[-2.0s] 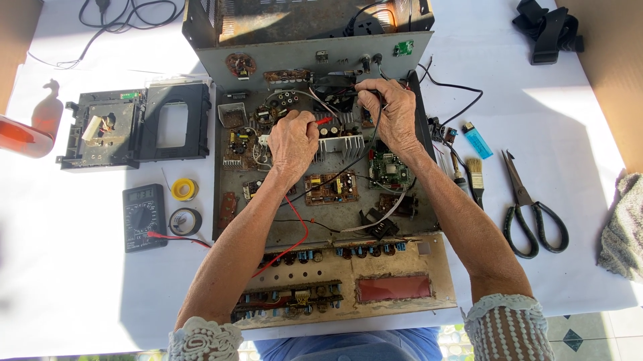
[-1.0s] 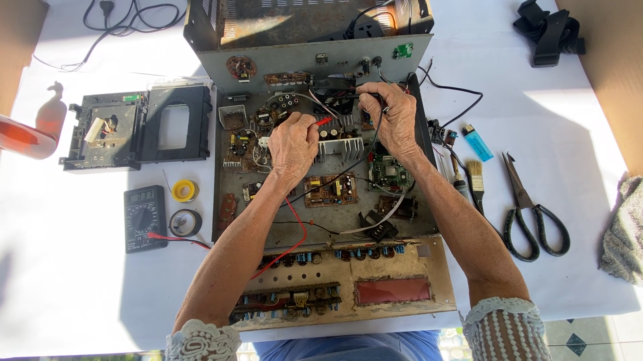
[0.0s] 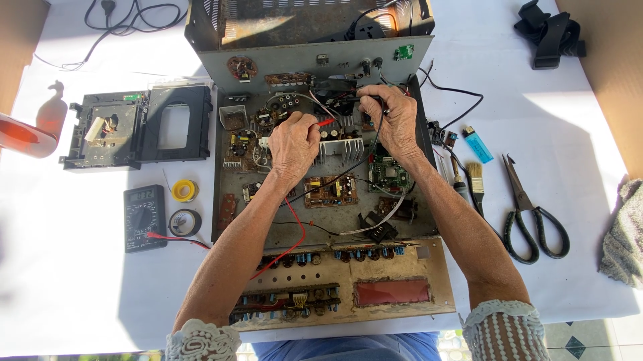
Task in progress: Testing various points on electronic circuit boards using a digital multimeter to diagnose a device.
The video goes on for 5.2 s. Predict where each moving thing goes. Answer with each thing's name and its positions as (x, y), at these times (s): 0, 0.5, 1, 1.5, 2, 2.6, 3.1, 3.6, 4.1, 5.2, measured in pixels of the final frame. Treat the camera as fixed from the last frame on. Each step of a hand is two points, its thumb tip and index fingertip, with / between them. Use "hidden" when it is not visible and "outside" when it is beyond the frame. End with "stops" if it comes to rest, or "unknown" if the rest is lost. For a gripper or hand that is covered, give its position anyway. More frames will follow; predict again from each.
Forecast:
black multimeter probe: (357, 97) (355, 97) (357, 98) (354, 102) (382, 97) (423, 99) (420, 99) stops
right hand: (364, 93)/(360, 89) (361, 93)/(357, 87) (363, 97)/(359, 90) (355, 99)/(354, 92) (389, 102)/(386, 92) (426, 108)/(431, 98) (422, 109)/(425, 97) stops

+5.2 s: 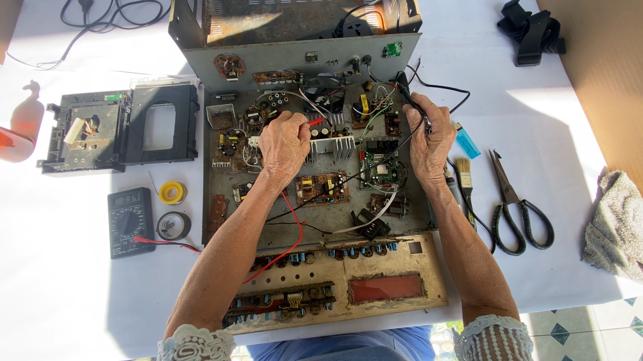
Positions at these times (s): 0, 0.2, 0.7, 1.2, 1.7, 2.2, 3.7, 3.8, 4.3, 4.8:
black multimeter probe: (408, 97) (408, 98) (410, 98) (411, 99) (408, 99) (397, 82) (382, 69) (383, 69) (383, 71) (377, 78)
right hand: (414, 106)/(415, 93) (414, 107)/(414, 94) (419, 107)/(417, 94) (421, 108)/(418, 96) (421, 110)/(417, 98) (403, 91)/(400, 78) (384, 71)/(381, 66) (385, 72)/(382, 66) (388, 73)/(384, 67) (383, 79)/(379, 75)

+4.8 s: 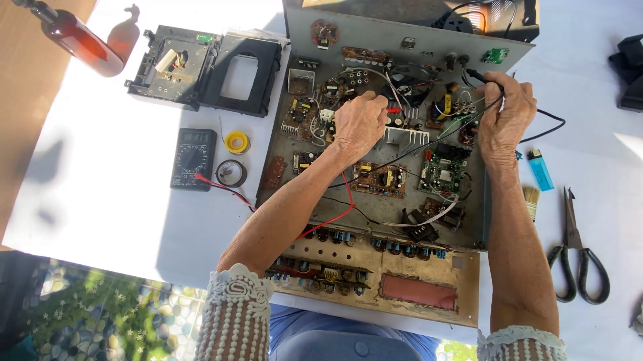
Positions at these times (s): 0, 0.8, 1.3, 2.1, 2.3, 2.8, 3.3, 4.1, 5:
right hand: (491, 81)/(486, 76) (497, 76)/(493, 73) (497, 81)/(493, 76) (495, 83)/(493, 76) (496, 84)/(496, 75) stops

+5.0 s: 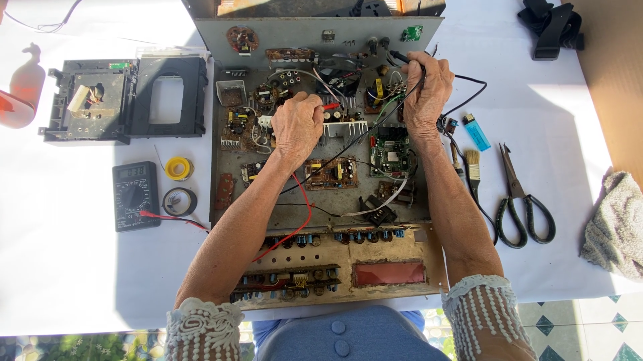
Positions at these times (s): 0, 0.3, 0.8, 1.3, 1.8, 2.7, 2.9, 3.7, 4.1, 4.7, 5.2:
right hand: (411, 63)/(409, 55) (411, 61)/(408, 54) (411, 67)/(410, 58) (414, 68)/(411, 58) (415, 69)/(411, 59) (411, 70)/(412, 62) (409, 71)/(410, 62) (402, 78)/(404, 62) stops

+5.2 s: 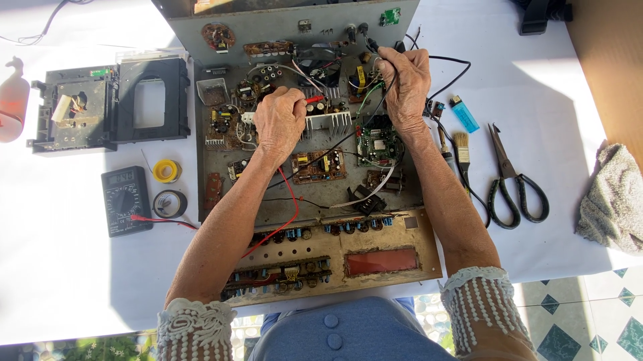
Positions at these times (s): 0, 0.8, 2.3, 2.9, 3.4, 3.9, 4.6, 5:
black multimeter probe: (380, 52) (379, 50) (375, 76) (376, 72) (370, 60) (355, 64) (353, 60) (370, 16)
right hand: (380, 61)/(382, 48) (380, 62)/(384, 48) (382, 56)/(376, 69) (388, 49)/(378, 74) (381, 54)/(372, 60) (361, 68)/(356, 60) (357, 55)/(354, 55) (363, 4)/(366, 16)

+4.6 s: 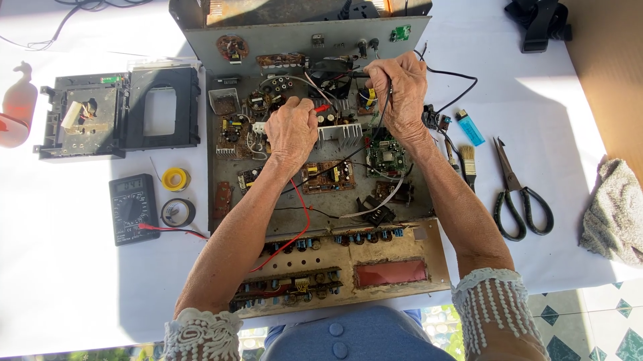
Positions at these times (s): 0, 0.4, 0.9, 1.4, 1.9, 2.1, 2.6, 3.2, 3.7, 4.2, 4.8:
red multimeter probe: (316, 111) (317, 110) (317, 110) (316, 110) (317, 108) (318, 109) (308, 102) (289, 106) (293, 108) (297, 108) (281, 102)
black multimeter probe: (366, 74) (388, 33) (327, 67) (329, 73) (345, 51) (345, 72) (338, 72) (331, 66) (336, 62) (354, 61) (373, 97)
left hand: (311, 111)/(310, 111) (310, 110)/(309, 112) (311, 112)/(310, 112) (309, 111)/(309, 113) (310, 109)/(310, 109) (310, 109)/(309, 110) (300, 104)/(299, 108) (277, 108)/(282, 110) (281, 110)/(285, 112) (283, 111)/(289, 116) (267, 115)/(274, 117)
right hand: (371, 70)/(367, 69) (381, 22)/(383, 34) (331, 84)/(326, 61) (331, 85)/(324, 61) (351, 55)/(328, 48) (338, 64)/(320, 66) (338, 86)/(334, 57) (336, 70)/(327, 57) (342, 69)/(329, 44) (346, 60)/(336, 58) (367, 95)/(359, 93)

